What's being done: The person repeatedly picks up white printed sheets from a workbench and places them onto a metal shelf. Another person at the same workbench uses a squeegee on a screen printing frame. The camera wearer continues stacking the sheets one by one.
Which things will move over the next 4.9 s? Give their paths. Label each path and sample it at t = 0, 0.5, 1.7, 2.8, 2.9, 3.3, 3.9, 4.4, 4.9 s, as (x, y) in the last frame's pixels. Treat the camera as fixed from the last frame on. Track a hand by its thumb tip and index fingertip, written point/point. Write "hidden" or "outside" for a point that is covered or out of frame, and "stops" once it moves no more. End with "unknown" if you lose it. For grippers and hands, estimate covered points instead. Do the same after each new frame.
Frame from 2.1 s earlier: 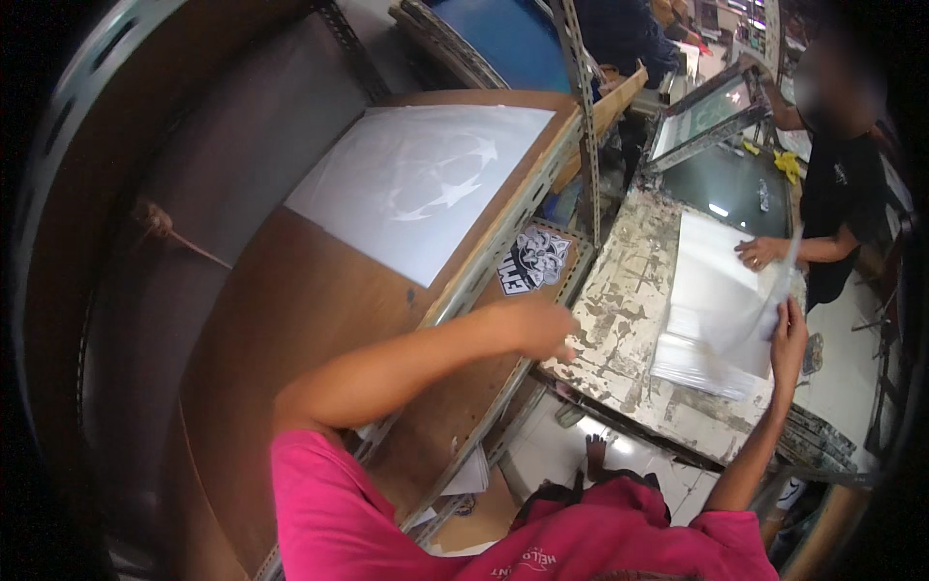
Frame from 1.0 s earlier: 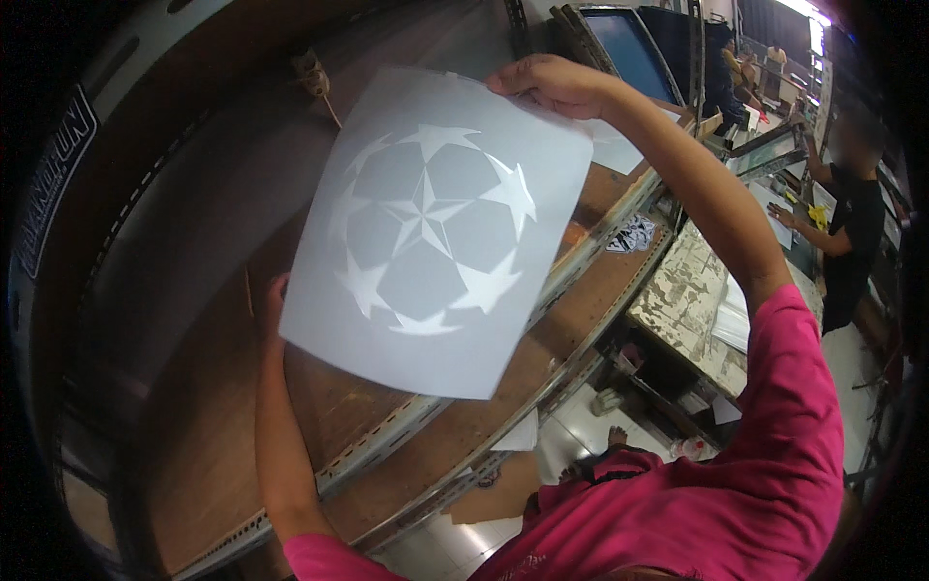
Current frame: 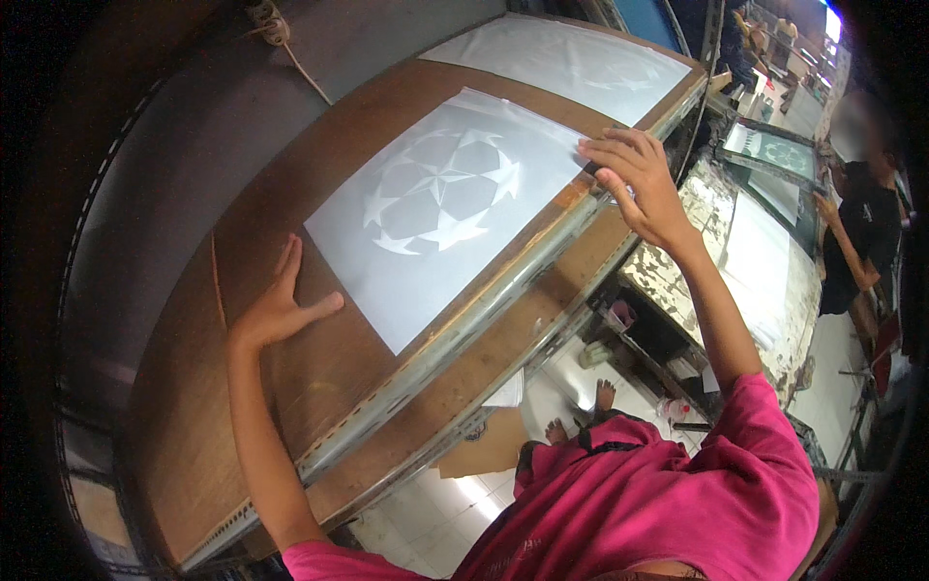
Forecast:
white sheet with star-ball print: (440, 189) (455, 183) (471, 159) stops
white sheet with star-ball print: hidden hidden hidden hidden hidden (788, 178) (749, 257) (797, 252) (787, 214)
left hand: (343, 304)/(292, 241) (370, 297)/(312, 238) (378, 272)/(331, 214) (327, 230)/(300, 221) (317, 236)/(289, 230) (307, 239)/(286, 229) (303, 245)/(276, 239) (323, 283)/(308, 252) (643, 316)/(656, 298)
right hand: (604, 172)/(591, 150) (607, 174)/(597, 149) (634, 160)/(616, 140) (768, 268)/(764, 256) (772, 262)/(768, 253) (770, 239)/(765, 236) (754, 277)/(758, 282) (815, 223)/(812, 211) (891, 196)/(882, 168)

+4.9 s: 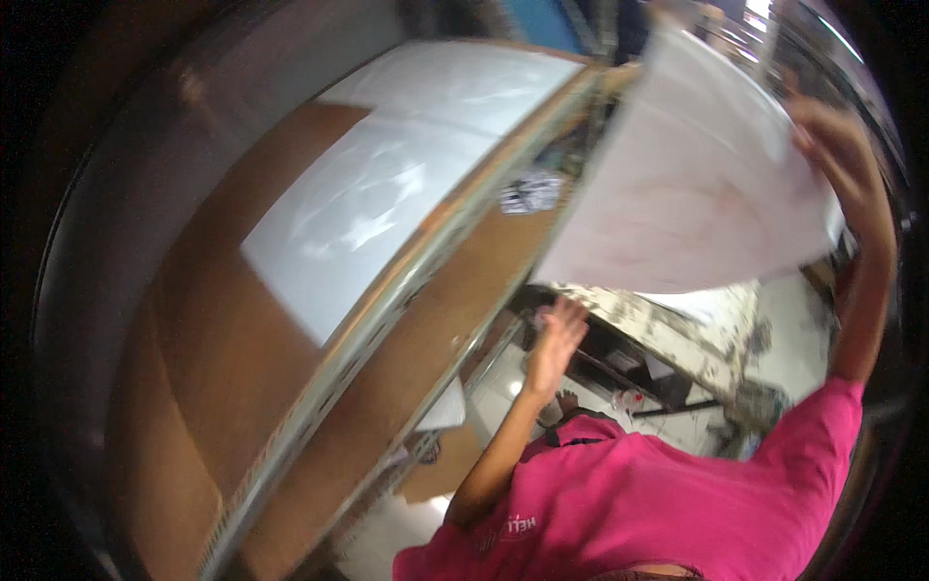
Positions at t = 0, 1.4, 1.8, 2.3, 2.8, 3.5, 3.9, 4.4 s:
white sheet with star-ball print: (690, 189) (391, 124) (268, 142) (291, 175) (300, 172) (287, 170) stops
left hand: (552, 317)/(568, 297) (225, 219)/(230, 209) (188, 236)/(182, 220) (220, 243)/(208, 243) (237, 240)/(213, 237) (241, 229)/(216, 233) (213, 239)/(208, 237) (235, 318)/(223, 315)
right hand: (797, 134)/(782, 110) outside (336, 72)/(334, 66) (334, 115)/(340, 109) (343, 115)/(354, 107) (353, 89)/(359, 86) (659, 158)/(648, 148) (725, 281)/(723, 272)

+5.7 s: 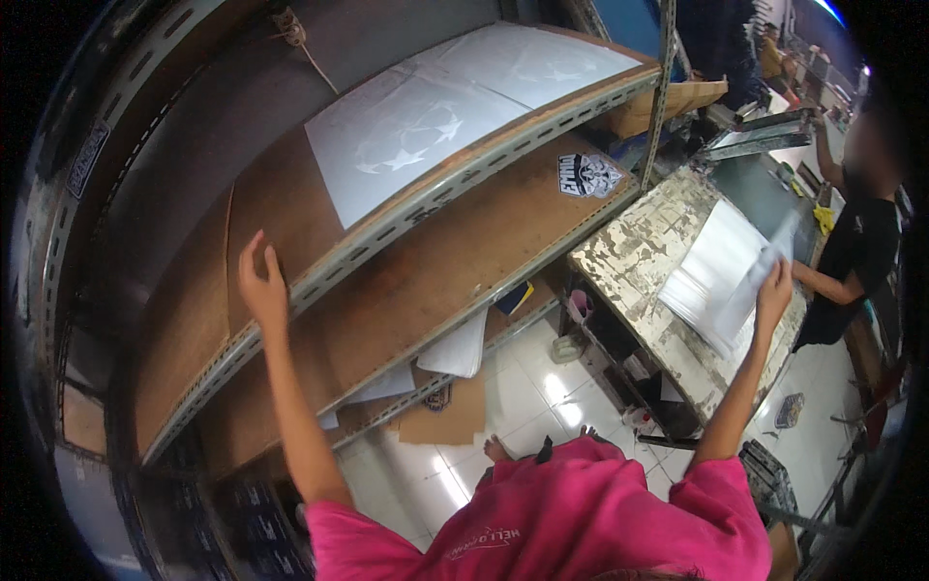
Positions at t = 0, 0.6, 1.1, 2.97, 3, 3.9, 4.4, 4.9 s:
white sheet with star-ball print: (758, 283) (609, 199) (471, 191) (286, 245) (276, 252) stops
left hand: (267, 257)/(261, 245) (430, 346)/(466, 320) (338, 362)/(356, 338) (218, 305)/(210, 293) (216, 308)/(208, 296) (217, 295)/(208, 285) stops
right hand: (772, 263)/(775, 256) (520, 146)/(515, 92) (400, 9)/(412, 12) (323, 161)/(335, 157) (316, 164)/(327, 159) (351, 253)/(349, 236) (411, 194)/(406, 186) (470, 210)/(465, 205)

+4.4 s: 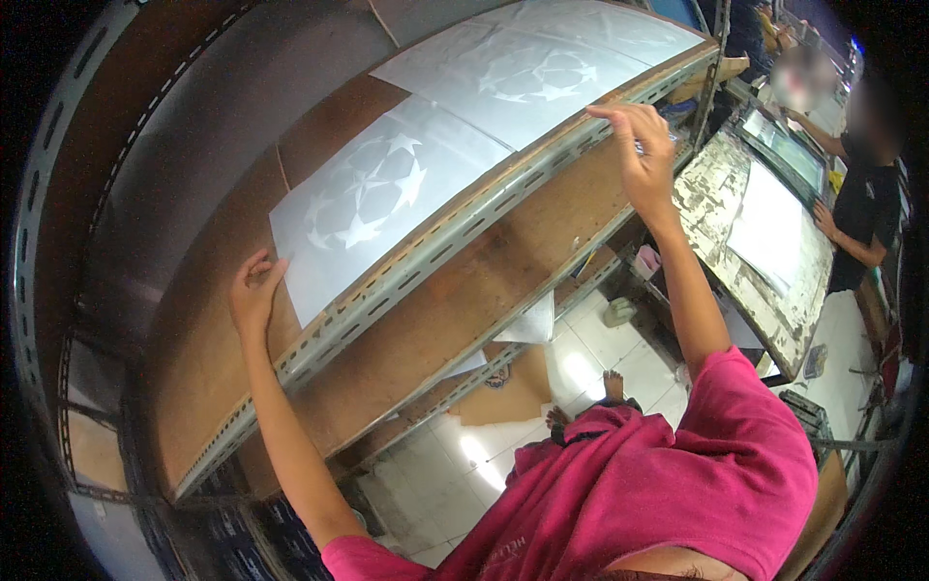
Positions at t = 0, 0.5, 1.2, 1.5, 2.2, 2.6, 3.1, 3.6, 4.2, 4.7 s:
left hand: (284, 263)/(265, 252) (279, 260)/(265, 252) (277, 263)/(259, 255) (287, 261)/(275, 244) (258, 364)/(246, 348) (268, 374)/(261, 363) (293, 345)/(282, 319) (300, 345)/(293, 317) (298, 346)/(291, 317) unknown
right hand: (614, 116)/(596, 111) (651, 143)/(635, 140) (735, 215)/(719, 214) (765, 232)/(758, 223) (777, 227)/(775, 222) (727, 232)/(719, 228) (588, 183)/(576, 159) (529, 173)/(509, 154) (558, 156)/(542, 137) (546, 166)/(522, 145)

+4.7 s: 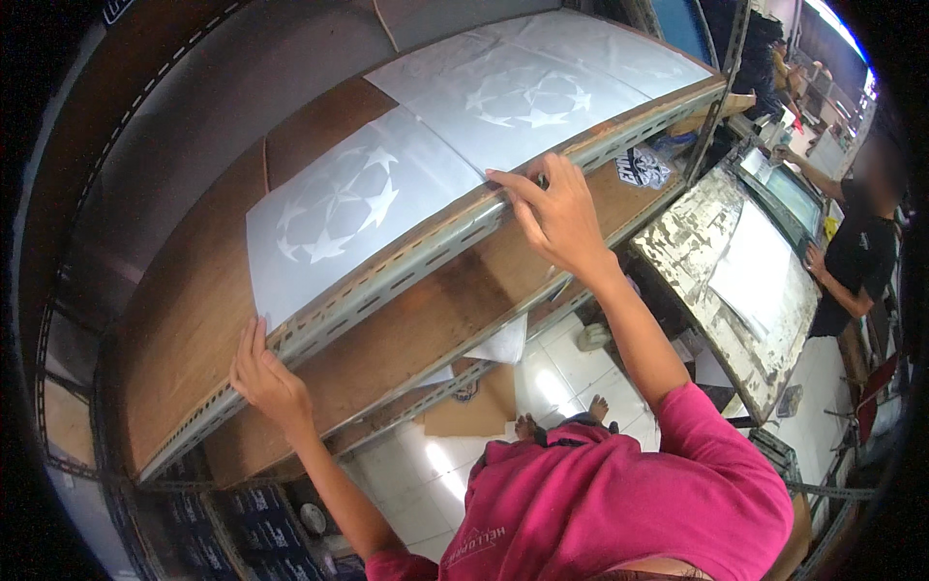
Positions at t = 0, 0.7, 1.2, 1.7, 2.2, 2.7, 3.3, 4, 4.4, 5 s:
white sheet with star-ball print: hidden hidden hidden (789, 201) (789, 201) (789, 201) (765, 281) (769, 287) (660, 244) (526, 198)
right hand: (523, 198)/(501, 174) (535, 194)/(518, 175) (600, 399)/(598, 399) (595, 413)/(595, 410) (611, 411)/(608, 407) (735, 296)/(730, 290) (772, 291)/(761, 299) (792, 272)/(789, 235) (842, 241)/(811, 184) outside

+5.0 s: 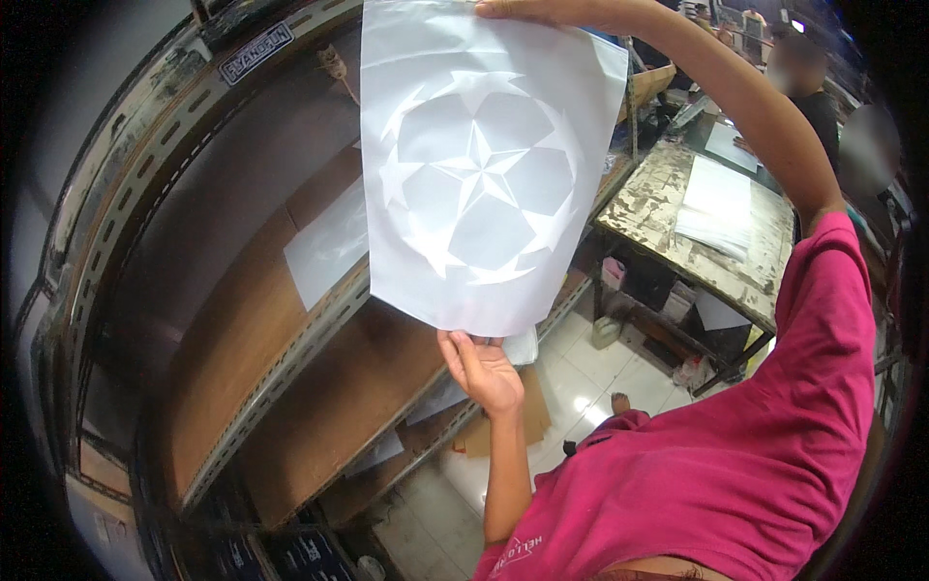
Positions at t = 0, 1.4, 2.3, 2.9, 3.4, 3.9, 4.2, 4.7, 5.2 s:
white sheet with star-ball print: (479, 171) (319, 148) (292, 150) (321, 182) (331, 197) (338, 190) (338, 187) (358, 143) (358, 143)
left hand: (457, 332)/(447, 305) (243, 222)/(231, 213) (224, 211)/(208, 208) (261, 233)/(264, 235) (279, 241)/(277, 244) (284, 243)/(272, 247) (282, 241)/(268, 250) (259, 286)/(249, 285) (426, 319)/(423, 302)
right hand: (489, 8)/(488, 15) (382, 53)/(376, 57) (342, 79)/(338, 79) (357, 133)/(360, 134) (365, 153)/(371, 149) (371, 152)/(374, 146) (367, 148)/(378, 142) (444, 103)/(443, 98) (736, 257)/(732, 254)

